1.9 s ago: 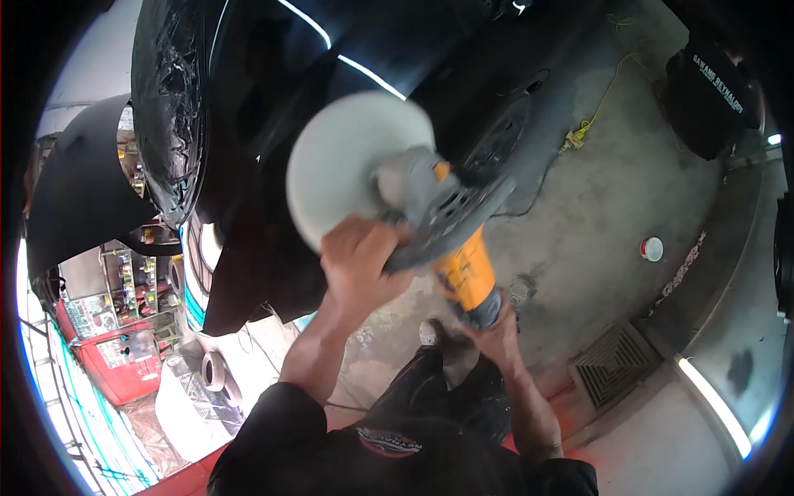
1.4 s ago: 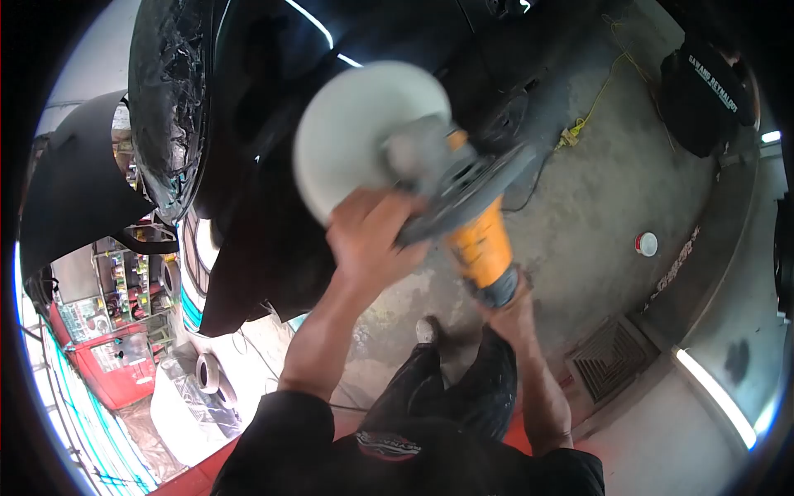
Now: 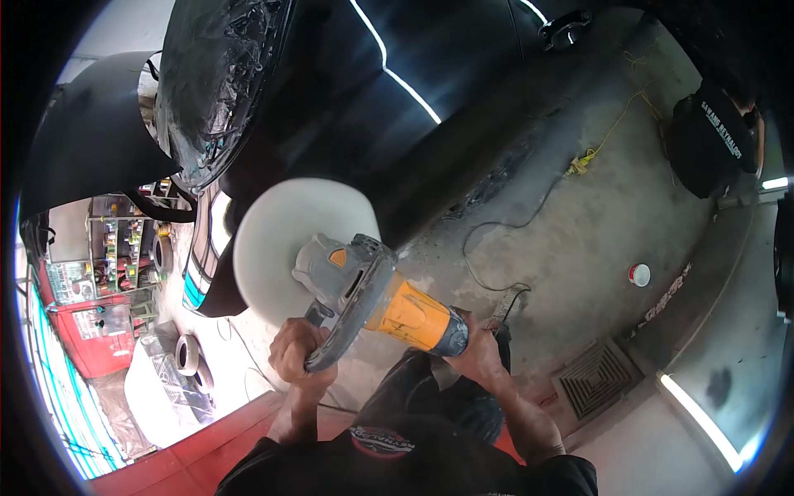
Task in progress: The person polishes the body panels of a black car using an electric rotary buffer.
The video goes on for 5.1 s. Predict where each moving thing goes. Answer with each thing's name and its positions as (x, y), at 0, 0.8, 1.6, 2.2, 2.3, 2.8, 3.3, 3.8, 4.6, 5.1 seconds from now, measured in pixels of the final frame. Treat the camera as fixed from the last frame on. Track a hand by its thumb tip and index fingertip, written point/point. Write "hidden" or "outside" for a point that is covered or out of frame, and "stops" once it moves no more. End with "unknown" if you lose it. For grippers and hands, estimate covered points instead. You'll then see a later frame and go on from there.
orange rotary buffer with white pad: (351, 283) (527, 218) (517, 232) (529, 237) (547, 221) (516, 232) (464, 271) (477, 255) (517, 211) (545, 183)
left hand: (324, 323)/(315, 345) (543, 218)/(547, 207) (531, 240)/(536, 227) (555, 236)/(553, 230) (572, 216)/(570, 211) (533, 241)/(535, 230) (474, 286)/(474, 285) (489, 271)/(490, 273) (533, 231)/(532, 228) (562, 199)/(568, 191)
right hand: (443, 353)/(458, 313) (492, 312)/(502, 293) (477, 320)/(489, 301) (483, 317)/(489, 304) (500, 297)/(504, 286) (474, 319)/(483, 298) (449, 351)/(462, 329) (464, 340)/(477, 312) (491, 304)/(507, 282) (508, 285)/(524, 263)

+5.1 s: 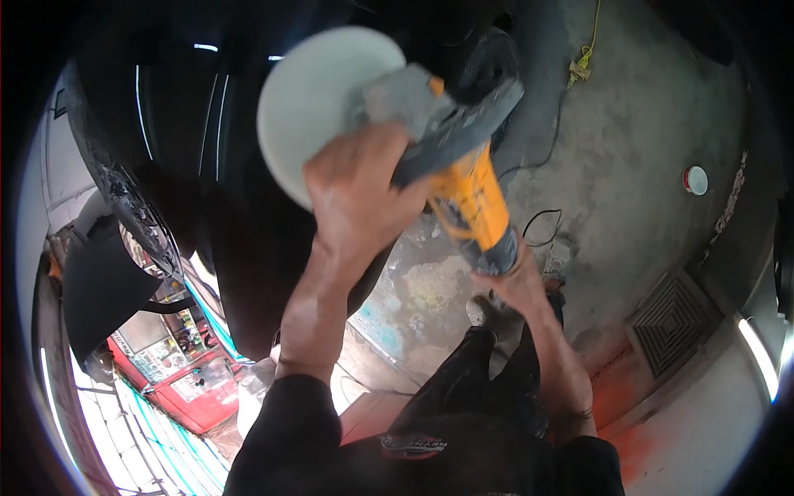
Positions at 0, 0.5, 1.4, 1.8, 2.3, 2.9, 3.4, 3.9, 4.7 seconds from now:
orange rotary buffer with white pad: (437, 130) (374, 185) (419, 252) (470, 137) (443, 241) (462, 187) (390, 322) (431, 267) (454, 231)
left hand: (412, 158)/(401, 146) (327, 224)/(310, 255) (411, 285)/(405, 284) (469, 152)/(456, 135) (436, 259)/(430, 259) (452, 210)/(445, 200) (372, 358)/(365, 357) (432, 295)/(428, 293) (447, 258)/(438, 252)
right hand: (474, 269)/(492, 233) (457, 292)/(474, 253) (441, 343)/(456, 310) (473, 267)/(489, 239) (449, 342)/(465, 312) (473, 301)/(485, 278) (410, 382)/(420, 359) (436, 347)/(445, 326) (456, 323)/(470, 297)

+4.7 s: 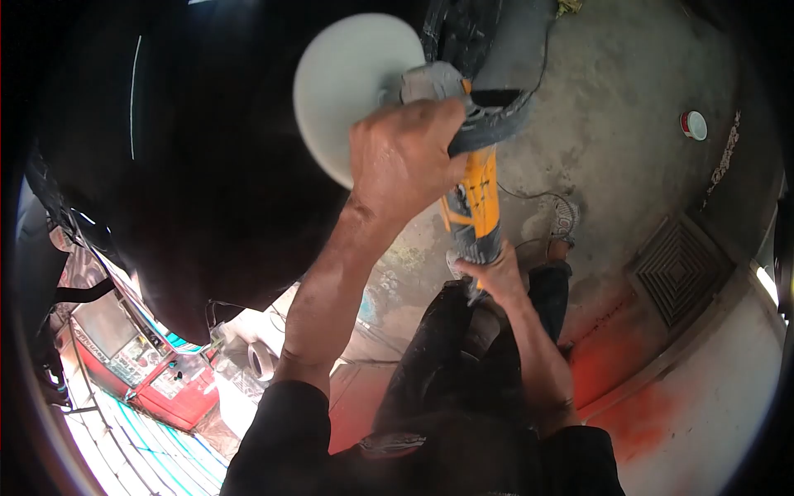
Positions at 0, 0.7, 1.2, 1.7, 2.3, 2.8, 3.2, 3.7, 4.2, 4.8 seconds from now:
orange rotary buffer with white pad: (454, 124) (451, 103) (464, 77) (387, 221) (385, 106) outside (367, 107) (301, 287) (353, 241) (319, 306)
left hand: (455, 150)/(443, 133) (439, 120)/(431, 119) (449, 116)/(423, 112) (379, 273)/(385, 297) (395, 182)/(398, 212) unknown
right hand: (455, 267)/(470, 231) (486, 239)/(502, 200) (523, 207)/(538, 162) (482, 222)/(471, 180) (487, 142)/(483, 104) (544, 41)/(543, 8) (527, 107)/(524, 63) (433, 200)/(398, 169) (491, 186)/(465, 158) (419, 241)/(378, 224)

